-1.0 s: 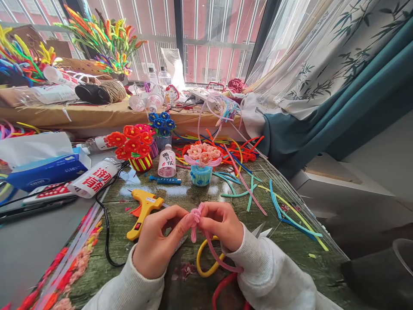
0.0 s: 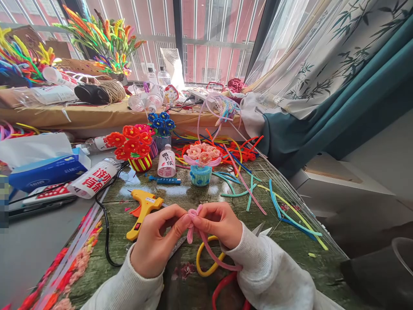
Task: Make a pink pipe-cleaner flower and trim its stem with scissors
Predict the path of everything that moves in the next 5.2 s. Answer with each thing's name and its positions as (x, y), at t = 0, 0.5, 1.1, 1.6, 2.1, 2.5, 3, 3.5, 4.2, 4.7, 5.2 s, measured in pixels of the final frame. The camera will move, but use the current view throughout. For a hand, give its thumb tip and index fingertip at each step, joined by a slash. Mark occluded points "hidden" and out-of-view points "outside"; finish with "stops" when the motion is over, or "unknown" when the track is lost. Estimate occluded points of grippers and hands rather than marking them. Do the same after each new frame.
pink pipe-cleaner flower: (193, 216) (194, 215) (194, 226) (194, 225) (196, 206) (194, 207) (195, 206) (194, 211) (194, 213) (197, 208) (196, 208)
left hand: (192, 219)/(189, 233) (187, 217)/(190, 214) (198, 238)/(191, 234) (196, 237)/(190, 232) (196, 229)/(183, 214) (189, 218)/(191, 214) (190, 220)/(197, 218) (189, 220)/(192, 229) (188, 215)/(190, 228) (194, 220)/(194, 218) (194, 218)/(193, 218)
right hand: (193, 221)/(197, 230) (197, 218)/(199, 230) (196, 233)/(199, 238) (197, 233)/(198, 236) (198, 211)/(197, 220) (194, 214)/(192, 219) (195, 214)/(192, 217) (193, 218)/(193, 223) (196, 216)/(196, 223) (200, 208)/(197, 219) (195, 216)/(197, 225)

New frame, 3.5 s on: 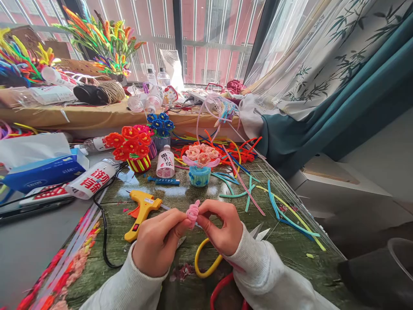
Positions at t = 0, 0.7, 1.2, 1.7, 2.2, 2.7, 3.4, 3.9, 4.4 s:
left hand: (187, 221)/(191, 229) (187, 216)/(189, 229) (192, 221)/(193, 219) (193, 219)/(191, 218) (194, 225)/(197, 227) (193, 222)/(192, 237) (190, 217)/(187, 240) (192, 228)/(190, 219) (189, 223)/(188, 229)
right hand: (192, 219)/(191, 224) (194, 217)/(195, 224) (198, 209)/(196, 220) (193, 217)/(196, 226) (194, 222)/(200, 232) (193, 223)/(199, 232) (190, 225)/(192, 234) (198, 214)/(192, 228) (191, 223)/(200, 234)

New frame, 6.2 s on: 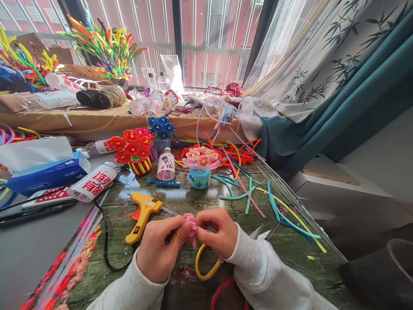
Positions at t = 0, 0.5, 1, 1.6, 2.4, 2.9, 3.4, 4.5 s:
pink pipe-cleaner flower: (190, 224) (190, 219) (193, 210) (194, 217) (193, 214) (193, 213) (192, 213) (193, 209)
left hand: (192, 224)/(191, 248) (180, 218)/(183, 239) (184, 224)/(191, 221) (193, 224)/(192, 227) (191, 224)/(193, 224) (191, 226)/(193, 224) (191, 225)/(194, 223) (187, 222)/(191, 219)
right hand: (190, 231)/(193, 244) (191, 224)/(197, 237) (195, 216)/(194, 229) (193, 222)/(194, 239) (194, 222)/(196, 236) (193, 221)/(196, 234) (193, 222)/(194, 234) (192, 217)/(192, 224)

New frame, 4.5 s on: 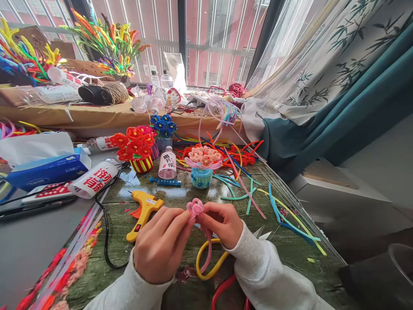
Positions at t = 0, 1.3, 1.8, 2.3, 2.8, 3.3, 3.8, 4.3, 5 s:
pink pipe-cleaner flower: (196, 208) (193, 220) (193, 228) (195, 216) (193, 215) (193, 213) (195, 216) (198, 220) (194, 221)
left hand: (190, 221)/(194, 218) (193, 225)/(196, 231) (193, 223)/(190, 234) (197, 225)/(192, 218) (192, 221)/(191, 220) (194, 221)/(194, 221) (189, 223)/(193, 223) (185, 221)/(187, 211) (197, 227)/(188, 218)
right hand: (195, 217)/(195, 223) (193, 225)/(196, 234) (195, 233)/(197, 238) (197, 220)/(197, 226) (195, 220)/(195, 227) (194, 222)/(194, 227) (199, 221)/(196, 227) (199, 225)/(196, 229) (197, 225)/(190, 230)

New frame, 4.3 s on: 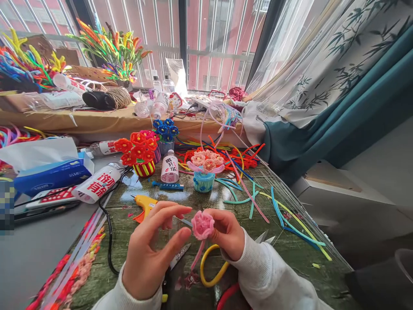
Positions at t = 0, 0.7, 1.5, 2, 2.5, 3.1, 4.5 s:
left hand: (190, 226)/(192, 216) (203, 232)/(193, 222) (195, 234)/(194, 219) (187, 240)/(202, 227) (190, 236)/(202, 230) (189, 237)/(202, 230) (197, 238)/(195, 231)
right hand: (205, 230)/(201, 233) (203, 230)/(195, 234) (205, 228)/(200, 212) (206, 237)/(201, 226) (204, 232)/(201, 230) (203, 230)/(199, 235) (209, 248)/(190, 218)

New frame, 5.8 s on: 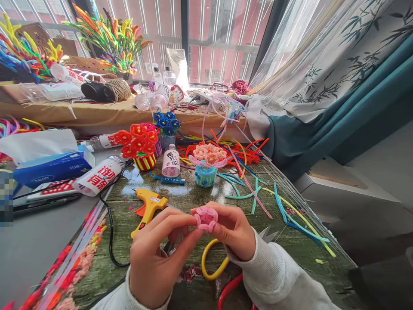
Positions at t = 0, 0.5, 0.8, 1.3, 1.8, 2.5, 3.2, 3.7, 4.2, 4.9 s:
left hand: (196, 231)/(199, 228) (194, 228)/(198, 225) (193, 226)/(197, 227) (184, 217)/(186, 217) (204, 229)/(199, 243) (197, 226)/(195, 244) (197, 228)/(196, 237) (201, 232)/(198, 247) (201, 226)/(199, 230) (205, 230)/(202, 235)
right hand: (212, 232)/(193, 215) (206, 222)/(193, 225) (205, 230)/(192, 219) (206, 216)/(202, 226) (206, 222)/(206, 233) (206, 221)/(208, 233) (208, 218)/(213, 233) (202, 222)/(209, 241) (204, 227)/(209, 239) (209, 231)/(218, 242)

